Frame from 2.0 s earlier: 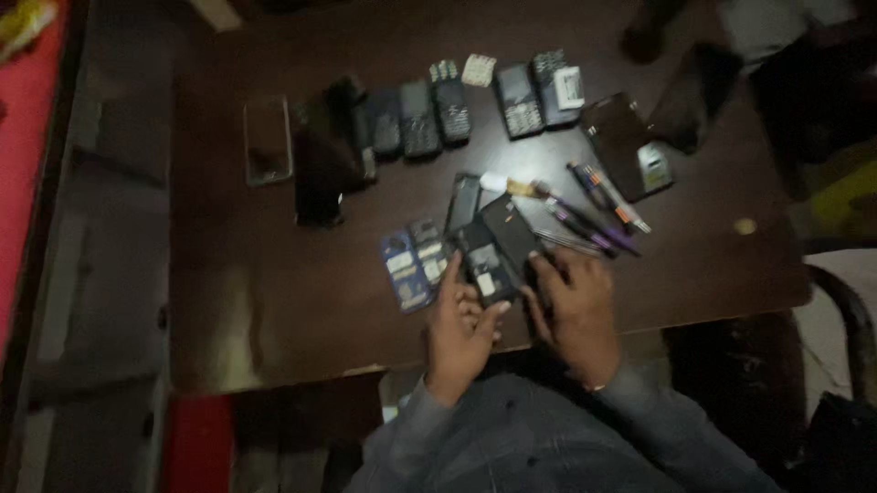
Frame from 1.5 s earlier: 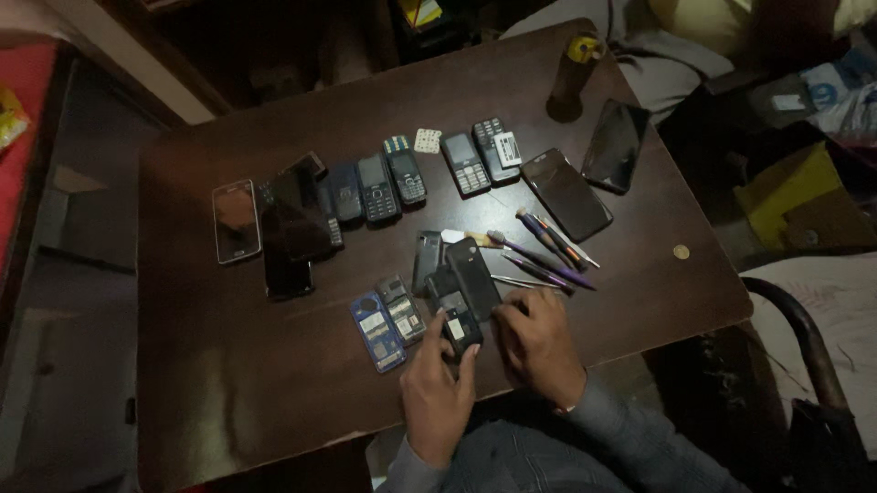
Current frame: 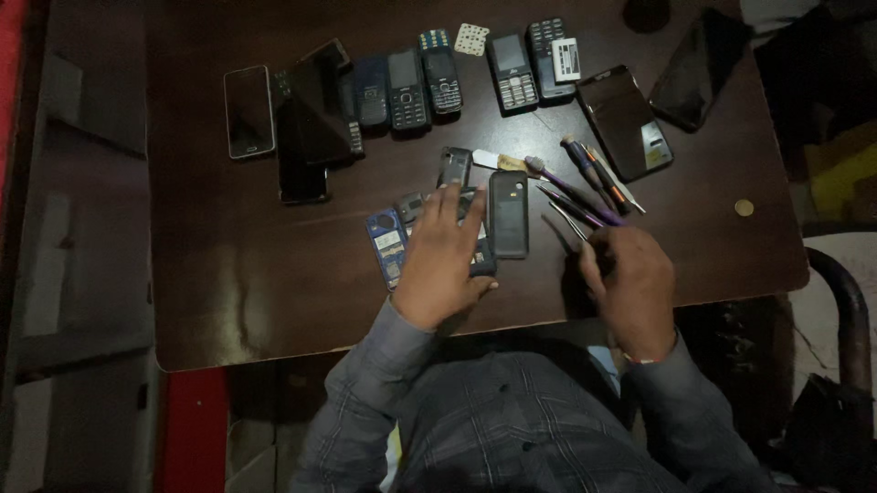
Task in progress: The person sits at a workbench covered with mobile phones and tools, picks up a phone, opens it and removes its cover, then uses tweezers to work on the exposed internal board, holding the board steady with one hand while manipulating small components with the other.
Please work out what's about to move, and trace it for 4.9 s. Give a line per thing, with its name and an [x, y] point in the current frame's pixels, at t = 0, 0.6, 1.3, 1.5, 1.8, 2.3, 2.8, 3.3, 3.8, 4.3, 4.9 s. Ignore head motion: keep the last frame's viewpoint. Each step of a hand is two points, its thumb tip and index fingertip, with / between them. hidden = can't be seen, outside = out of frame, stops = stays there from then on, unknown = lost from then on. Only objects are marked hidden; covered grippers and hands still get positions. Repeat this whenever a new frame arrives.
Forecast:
black keypad phone body: [476, 236] [517, 264] [539, 258] [503, 258] [490, 262] [500, 233] stops
black back cover with white logo: hidden [466, 209] [454, 224] [448, 209] [442, 205] [430, 207] [451, 225] stops
metal tweezers: [571, 225] [622, 251] [609, 249] [613, 253] [551, 254] [589, 229] [611, 251] [603, 262] [596, 265] stops
left hand: [495, 284]/[482, 187] [537, 311]/[524, 211] [564, 311]/[550, 207] [532, 304]/[506, 196] [511, 314]/[503, 207] [520, 279]/[495, 171] [505, 300]/[488, 255] [503, 315]/[496, 290] [505, 314]/[498, 286] [517, 322]/[505, 271] [512, 317]/[506, 273]
right hand: [584, 248]/[596, 243] [631, 256]/[620, 233] [615, 265]/[609, 246] [614, 264]/[608, 247] [556, 262]/[555, 243] [588, 246]/[596, 227] [596, 262]/[602, 247] [593, 265]/[606, 257] [586, 270]/[599, 259] [581, 271]/[588, 260] [579, 269]/[582, 253]

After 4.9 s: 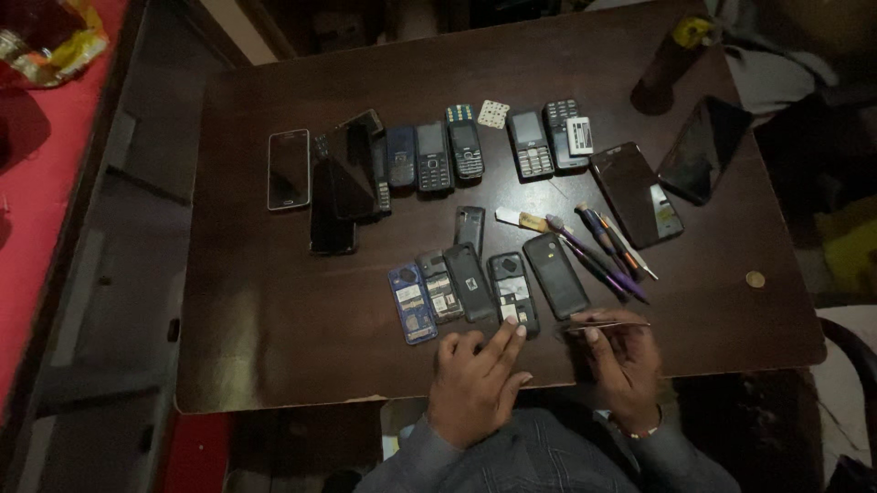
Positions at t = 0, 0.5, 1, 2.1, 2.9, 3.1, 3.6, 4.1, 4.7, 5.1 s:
black keypad phone body: [514, 293] [514, 293] [514, 293] [514, 293] [514, 293] [514, 293] [514, 293] [513, 306] [516, 322] [521, 327]
metal tweezers: [606, 325] [584, 313] [586, 315] [587, 313] [580, 314] [580, 315] [580, 309] stops
right hand: [593, 331]/[596, 315] [576, 319]/[577, 306] [577, 321]/[577, 308] [577, 318]/[578, 305] [571, 319]/[570, 307] [569, 319]/[569, 306] [573, 317]/[567, 299] stops

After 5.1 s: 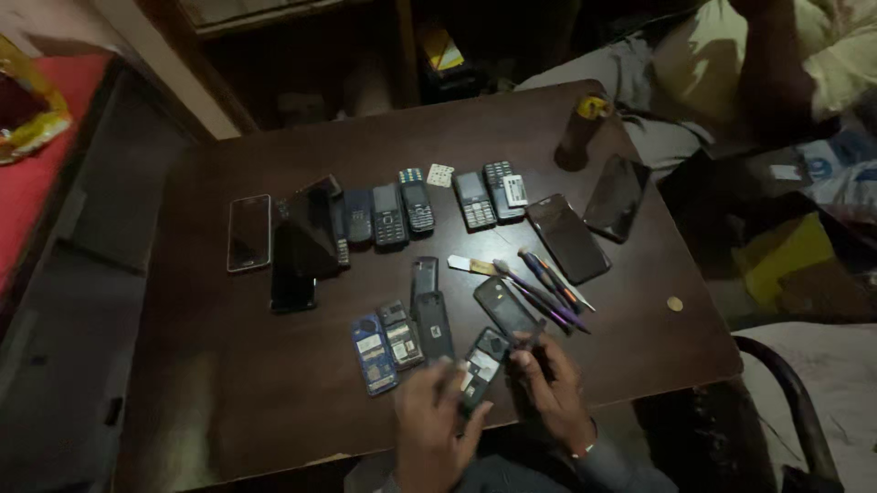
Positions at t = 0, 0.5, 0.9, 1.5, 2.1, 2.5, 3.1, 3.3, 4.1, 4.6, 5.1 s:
black keypad phone body: [481, 367] [480, 365] [482, 368] [482, 372] [483, 373] [485, 373] [485, 372] [485, 373] [475, 375] [492, 393] [497, 414]
metal tweezers: [528, 342] [526, 344] [541, 348] [557, 343] [570, 347] [569, 348] [577, 364] [576, 366] [584, 377] [601, 390] [616, 404]
left hand: [482, 407]/[450, 372] [485, 427]/[475, 384] [481, 407]/[463, 370] [465, 403]/[456, 364] [469, 402]/[454, 361] [470, 405]/[459, 367] [470, 406]/[461, 371] [468, 406]/[461, 370] [490, 406]/[465, 354] [513, 414]/[482, 369] [517, 434]/[480, 386]
right hand: [524, 354]/[517, 337] [522, 355]/[517, 337] [534, 354]/[534, 342] [547, 353]/[552, 340] [560, 347]/[571, 339] [559, 349]/[568, 339] [567, 367]/[580, 356] [565, 371]/[577, 360] [571, 379]/[584, 370] [586, 396]/[598, 380] [609, 409]/[621, 390]

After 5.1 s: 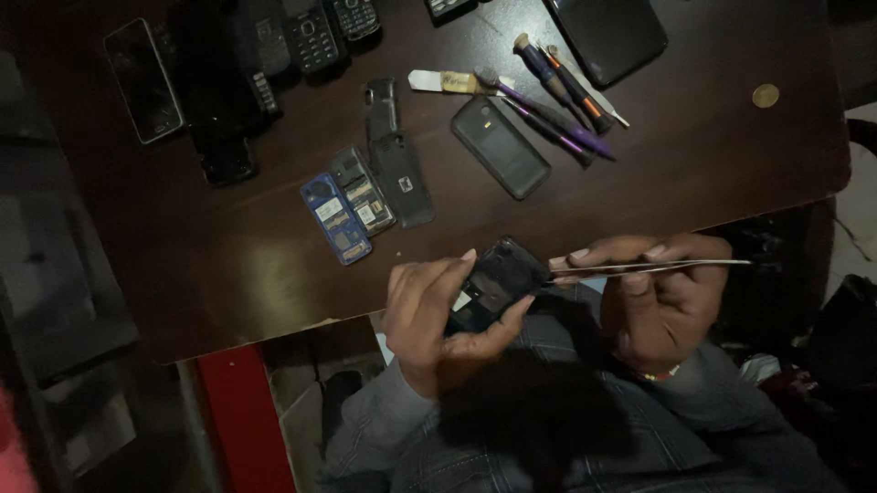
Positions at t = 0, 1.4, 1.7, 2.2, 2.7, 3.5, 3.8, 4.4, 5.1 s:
black keypad phone body: [493, 286] [428, 227] [429, 224] [443, 226] [450, 223] [469, 229] [464, 229] [465, 229] [431, 239]
metal tweezers: [647, 267] [461, 146] [466, 150] [470, 163] stops
left hand: [520, 300]/[471, 258] [433, 240]/[410, 198] [437, 249]/[399, 194] [451, 249]/[413, 190] [484, 250]/[420, 179] [503, 251]/[422, 181] [503, 262]/[417, 184] [499, 260]/[413, 186] [467, 264]/[384, 195]
right hand: [637, 269]/[657, 245] [483, 170]/[486, 153] [488, 170]/[486, 154] [496, 259]/[494, 238] [502, 274]/[498, 251] [514, 272]/[502, 237] [512, 272]/[493, 231] [502, 269]/[479, 224] [457, 264]/[430, 226]

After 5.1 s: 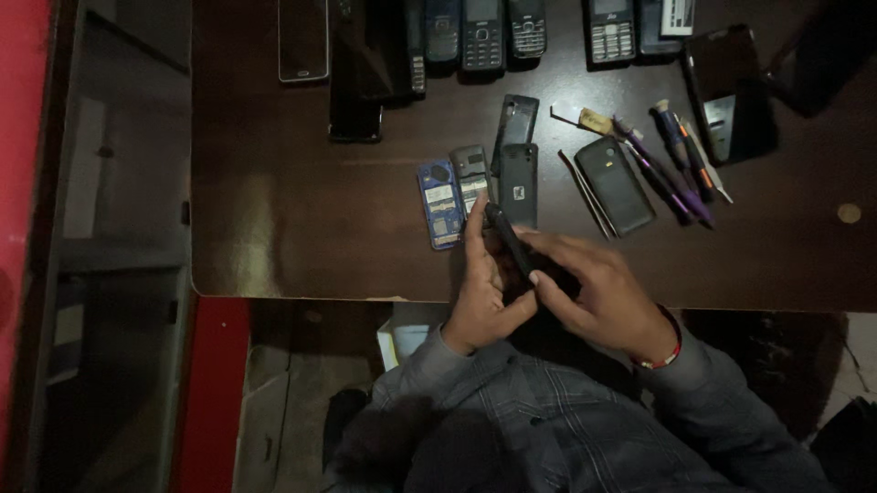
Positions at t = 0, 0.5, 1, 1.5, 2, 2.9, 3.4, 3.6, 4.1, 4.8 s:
black keypad phone body: [514, 248] [507, 248] [509, 244] [509, 250] [508, 250] [515, 239] [517, 236] [518, 237] [500, 233] [496, 235]
left hand: [536, 282]/[479, 195] [530, 286]/[476, 196] [539, 292]/[482, 196] [553, 289]/[491, 198] [550, 288]/[490, 196] [522, 270]/[507, 192] [521, 264]/[507, 189] [522, 263]/[511, 189] [499, 239]/[480, 169] [481, 233]/[486, 175]
right hand: [535, 277]/[522, 233] [531, 278]/[515, 227] [530, 255]/[511, 204] [525, 259]/[509, 201] [525, 254]/[500, 195] [534, 250]/[496, 184] [531, 248]/[499, 181] [538, 236]/[506, 181] [529, 274]/[513, 175] [510, 312]/[508, 171]

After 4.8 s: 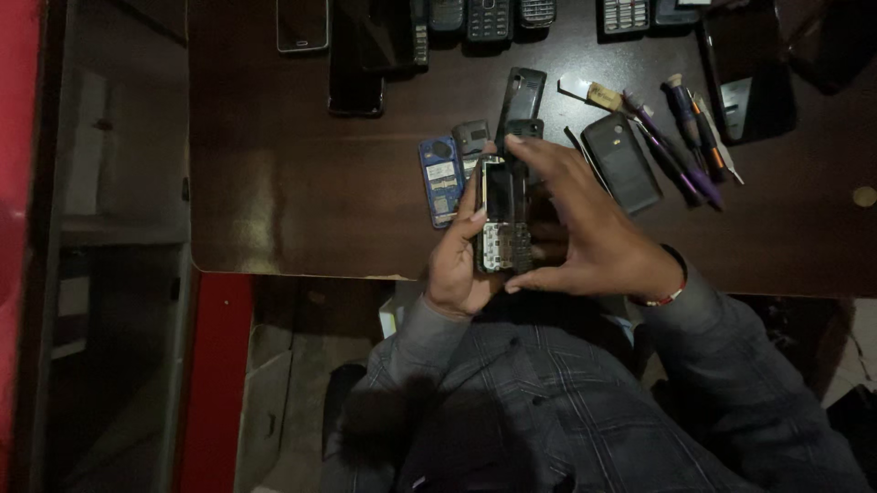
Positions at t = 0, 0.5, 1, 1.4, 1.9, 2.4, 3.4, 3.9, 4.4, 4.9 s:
black keypad phone body: [499, 214] [485, 211] [477, 215] [481, 213] [497, 211] [503, 218] [489, 181] stops
phone front housing with keypad: [519, 212] [575, 157] [564, 121] [561, 95] stops
green phone circuit board: hidden [484, 214] [477, 216] [481, 214] [498, 212] [509, 214] [576, 184] stops
white blade tool with yellowish handle: [592, 92] [592, 92] [604, 81] [601, 80] [610, 86] stops
purple toothbrush: [673, 151] [673, 151] [694, 166] [703, 173] [678, 141] stops
left hand: [483, 212]/[490, 152] [458, 197]/[493, 167] [448, 196]/[493, 167] [447, 197]/[496, 167] [469, 205]/[481, 151] [511, 220]/[485, 158] [494, 177]/[460, 129] [514, 189]/[466, 125] [495, 247]/[489, 227] [492, 240]/[489, 217]
right hand: [511, 292]/[512, 146] [559, 230]/[585, 124] [598, 135]/[593, 118] [584, 152]/[587, 128] [505, 252]/[522, 191] [524, 249]/[519, 191] [589, 197]/[595, 149] [589, 209]/[602, 176] [598, 235]/[600, 223] [585, 237]/[590, 221]

